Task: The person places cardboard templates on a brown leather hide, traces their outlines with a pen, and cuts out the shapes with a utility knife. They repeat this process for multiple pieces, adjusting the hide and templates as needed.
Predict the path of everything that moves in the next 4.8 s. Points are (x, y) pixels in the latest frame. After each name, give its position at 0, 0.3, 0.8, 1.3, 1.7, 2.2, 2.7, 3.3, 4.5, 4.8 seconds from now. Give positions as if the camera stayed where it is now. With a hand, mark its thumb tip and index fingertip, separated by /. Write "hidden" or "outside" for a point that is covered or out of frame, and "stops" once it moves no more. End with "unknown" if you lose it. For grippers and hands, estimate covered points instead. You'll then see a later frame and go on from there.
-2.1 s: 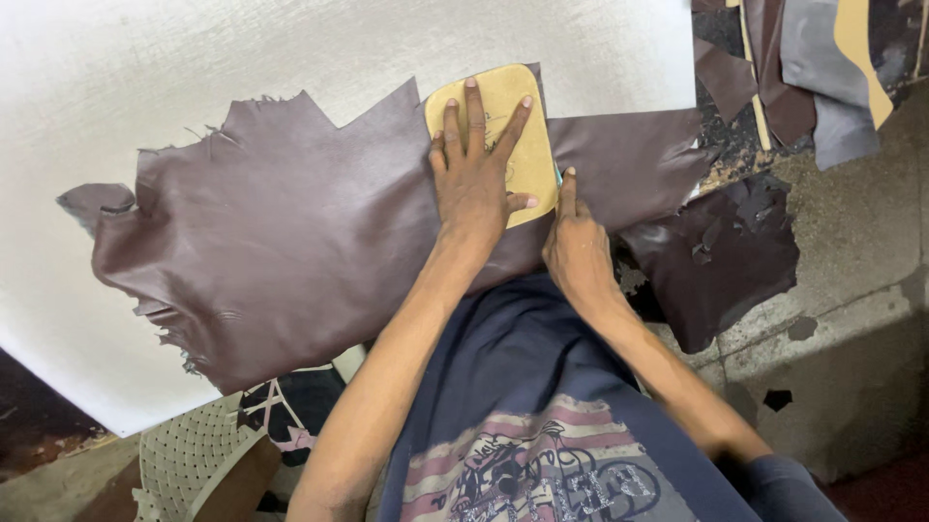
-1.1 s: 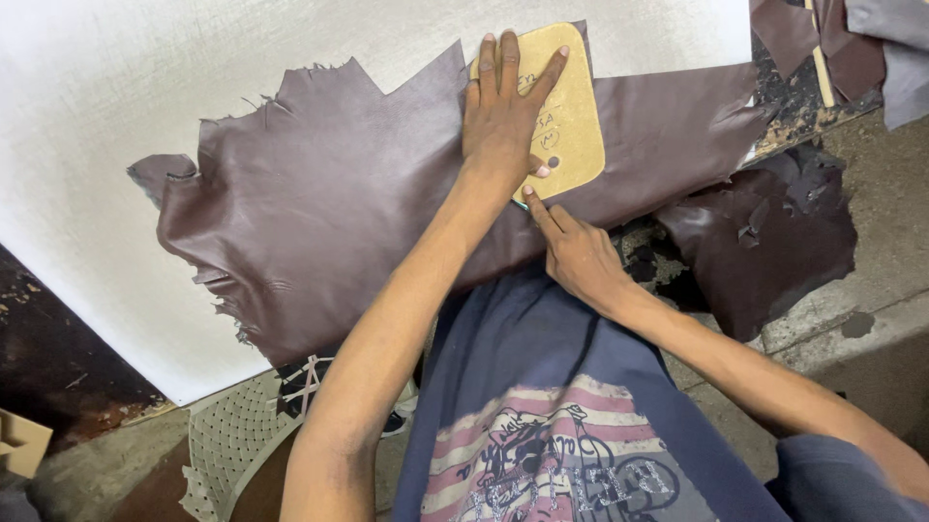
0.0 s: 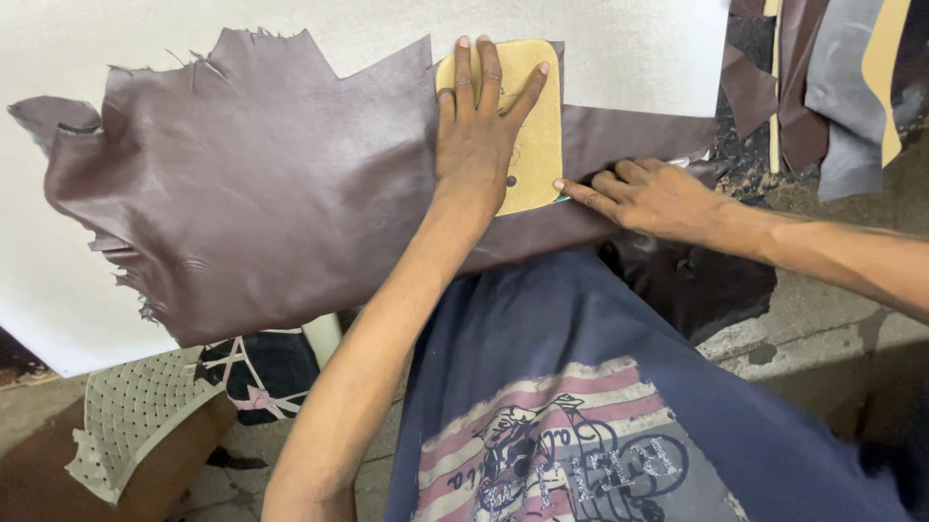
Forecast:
brown leather hide: (298, 188) (298, 188) (298, 188) (298, 188) (359, 189) (369, 186) (365, 183) (375, 192) (377, 191) (389, 225)
teal utility knife: (566, 199) (587, 163) (600, 184) (585, 127) (613, 26) (573, 73) (465, 47) (464, 46) outside outside
rounded rectangular cardboard template: (504, 128) (504, 128) (569, 48) hidden hidden hidden hidden hidden hidden hidden
rounded rectangular leather piece: hidden hidden (564, 39) hidden hidden hidden hidden hidden outside outside
left hand: (494, 178)/(542, 62) (473, 173)/(531, 64) (530, 71)/(559, 16) (410, 55)/(413, 18) (197, 179)/(170, 142) (55, 121)/(5, 94) (58, 119)/(66, 127) (76, 136)/outside (365, 180)/(308, 133) (309, 262)/(242, 252)
right hand: (616, 204)/(560, 182) (615, 155)/(554, 172) (639, 196)/(598, 162) (634, 154)/(596, 105) (646, 51)/(628, 15) (575, 110)/(595, 117) (424, 104)/(474, 81) (436, 87)/(474, 93) (445, 18)/(459, 29) outside

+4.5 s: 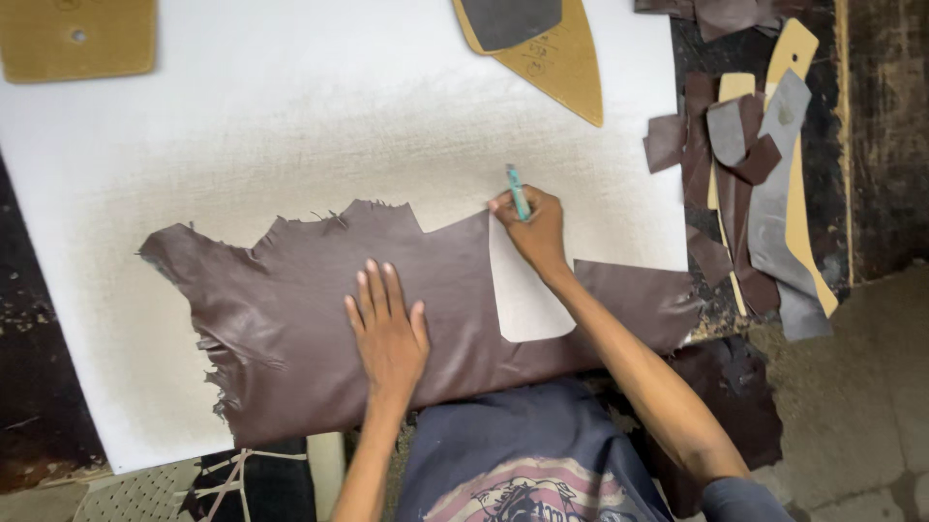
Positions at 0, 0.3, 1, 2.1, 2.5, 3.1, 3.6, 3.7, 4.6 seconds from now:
brown leather hide: (406, 312) (319, 334) stops
teal utility knife: (518, 194) (590, 123) hidden (524, 302) (490, 272) (479, 259) (493, 255) (492, 255) (521, 207)
triangular cardboard template: (552, 55) (555, 56) (627, 53) (413, 325) (381, 303) (368, 280) (379, 273) (377, 274) (359, 275)
left hand: (416, 303)/(381, 267) (355, 367)/(303, 355) (298, 366)/(255, 346) (382, 378)/(357, 347) (351, 358)/(318, 325) (343, 348)/(313, 321) (362, 345)/(352, 329) (364, 345)/(354, 329) (399, 309)/(329, 298)
right hand: (490, 203)/(498, 209) (570, 118)/(568, 138) (605, 64)/(647, 64) (495, 320)/(494, 308) (462, 293)/(465, 283) (457, 270)/(459, 249) (470, 264)/(465, 250) (471, 262)/(466, 249) (510, 182)/(494, 189)

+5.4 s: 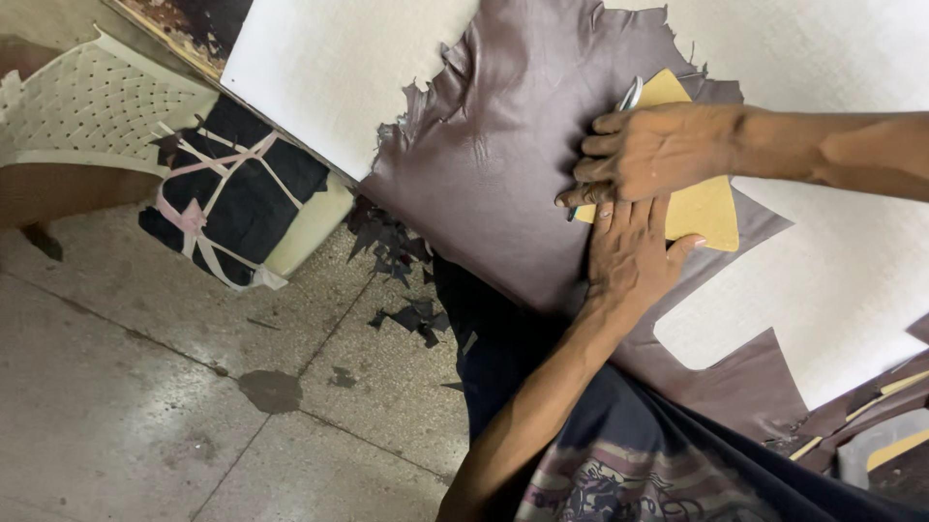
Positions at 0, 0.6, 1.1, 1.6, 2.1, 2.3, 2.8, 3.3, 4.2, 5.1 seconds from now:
teal utility knife: (602, 152) (659, 103) (676, 77) (686, 93) (725, 196) (734, 284) (769, 241) (809, 279) (611, 257) (772, 401)
triangular cardboard template: (675, 181) (675, 181) (675, 181) (675, 181) (675, 181) (675, 181) (675, 181) (675, 181) (675, 181) (658, 246)
ragged leather offcut strip: hidden hidden hidden hidden hidden (725, 153) (723, 182) (927, 274) hidden hidden
left hand: (704, 240)/(659, 178) (706, 246)/(668, 166) (708, 244)/(675, 164) (702, 242)/(669, 168) (695, 255)/(680, 175) (700, 260)/(684, 182) (686, 269)/(673, 191) (660, 267)/(681, 200) (595, 170)/(669, 170) (693, 231)/(722, 212)
right hand: (667, 131)/(600, 115) (745, 90)/(653, 79) (760, 56)/(672, 59) (704, 130)/(697, 66) (713, 250)/(753, 185) (727, 327)/(758, 274) (736, 268)/(779, 245) (787, 314)/(799, 318) (598, 274)/(575, 225) (751, 388)/(781, 372)

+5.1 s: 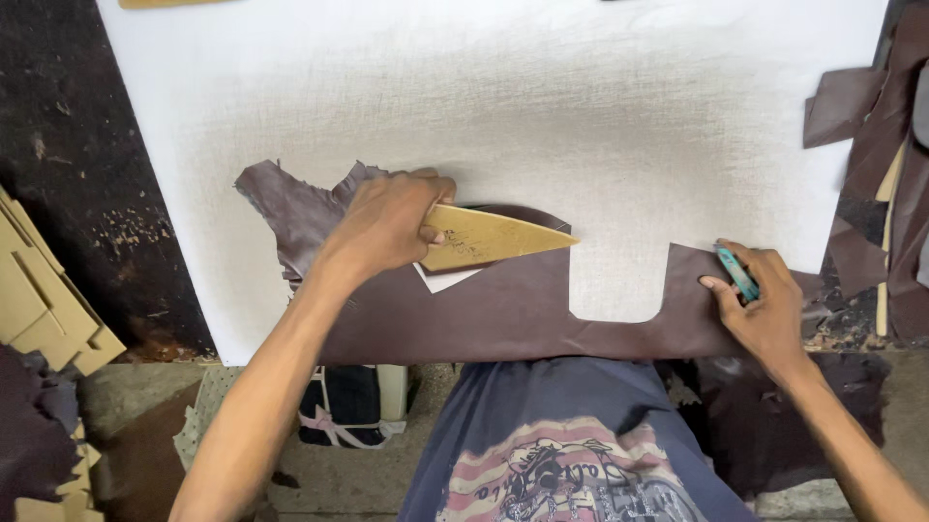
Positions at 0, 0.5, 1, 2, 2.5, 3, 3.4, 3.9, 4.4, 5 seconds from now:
brown leather hide: (486, 307) (516, 311) (453, 330) (368, 254) (370, 244) (384, 225) (420, 238) (383, 389) (378, 247) (407, 236)
teal utility knife: (737, 274) (792, 254) (765, 270) (693, 263) (714, 268) (469, 144) (277, 111) (458, 181) (661, 259) (626, 307)
triangular cardboard template: (486, 238) outside stops
triangular leather piece: (511, 215) outside stops
left hand: (433, 238)/(442, 207) (332, 166)/(293, 130) (187, 292)/(216, 323) (196, 259)/(196, 288) (201, 280)/(189, 283) (276, 311)/(252, 307) (291, 377)/(300, 367) (100, 445)/(128, 442) (203, 160)/(145, 129) (174, 310)/(182, 328)
right hand: (705, 276)/(723, 240) (741, 281)/(790, 246) (726, 284)/(747, 279) (667, 262)/(686, 278) (685, 265)/(715, 281) (477, 156)/(472, 139) (260, 146)/(304, 127) (356, 466)/(366, 452) (619, 240)/(708, 191) (595, 312)/(614, 333)

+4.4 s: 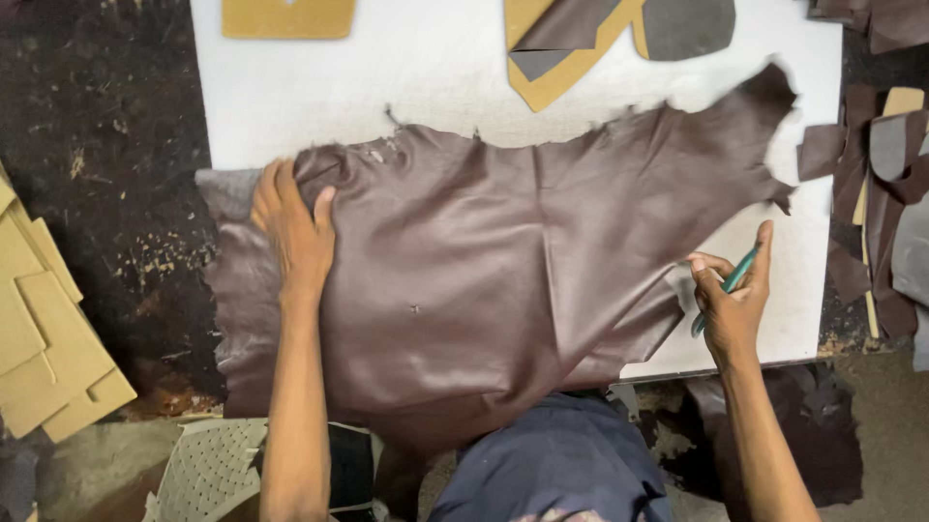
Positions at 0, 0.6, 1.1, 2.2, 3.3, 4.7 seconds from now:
brown leather hide: (486, 268) (474, 276) (478, 290) (463, 283) (478, 304) (478, 304)
teal utility knife: (732, 280) (678, 338) (712, 381) (774, 259) hidden (735, 270)
left hand: (334, 187)/(288, 159) (243, 342)/(247, 361) (237, 360)/(240, 380) (674, 287)/(651, 239) (416, 253)/(397, 213) (390, 259)/(383, 231)
right hand: (696, 263)/(762, 224) (650, 344)/(669, 363) (692, 392)/(696, 387) (763, 250)/(772, 261) (867, 241)/(891, 233) (697, 273)/(707, 253)

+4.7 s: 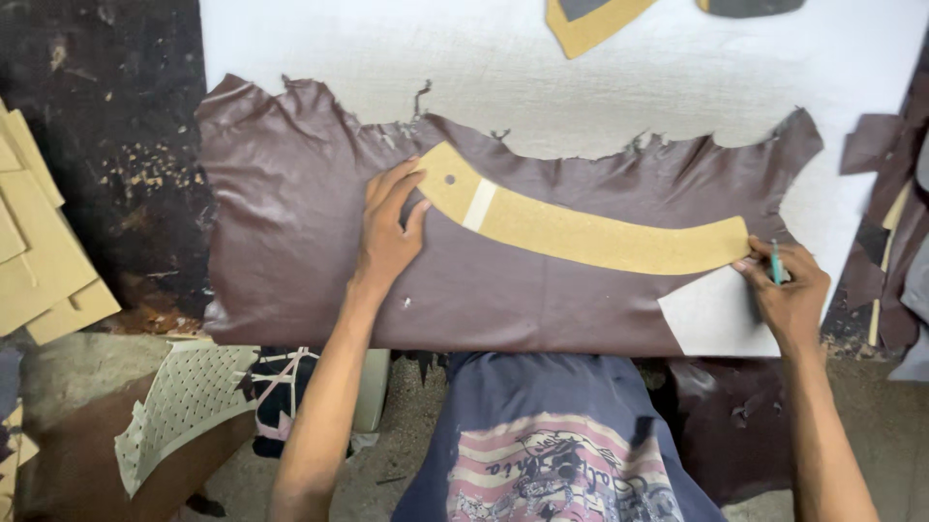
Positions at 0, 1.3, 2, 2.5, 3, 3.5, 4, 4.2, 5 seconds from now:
teal utility knife: (775, 265) (779, 269) (428, 130) (421, 102) (439, 112) (495, 159) (686, 215) (770, 213) (815, 293)
long curved cardboard template: (581, 236) (598, 241) (577, 218) stops
left hand: (423, 203)/(420, 172) (428, 198)/(427, 173) (520, 220)/(430, 154) (503, 207)/(419, 142) (491, 209)/(420, 146) (511, 213)/(431, 146) (545, 223)/(451, 140) (547, 220)/(452, 130) (745, 279)/(755, 226)
right hand: (734, 261)/(749, 243) (746, 272)/(757, 258) (473, 143)/(441, 114) (475, 113)/(410, 86) (452, 142)/(443, 95) (526, 203)/(501, 137) (724, 246)/(697, 193) (824, 230)/(778, 188) (844, 344)/(836, 279)

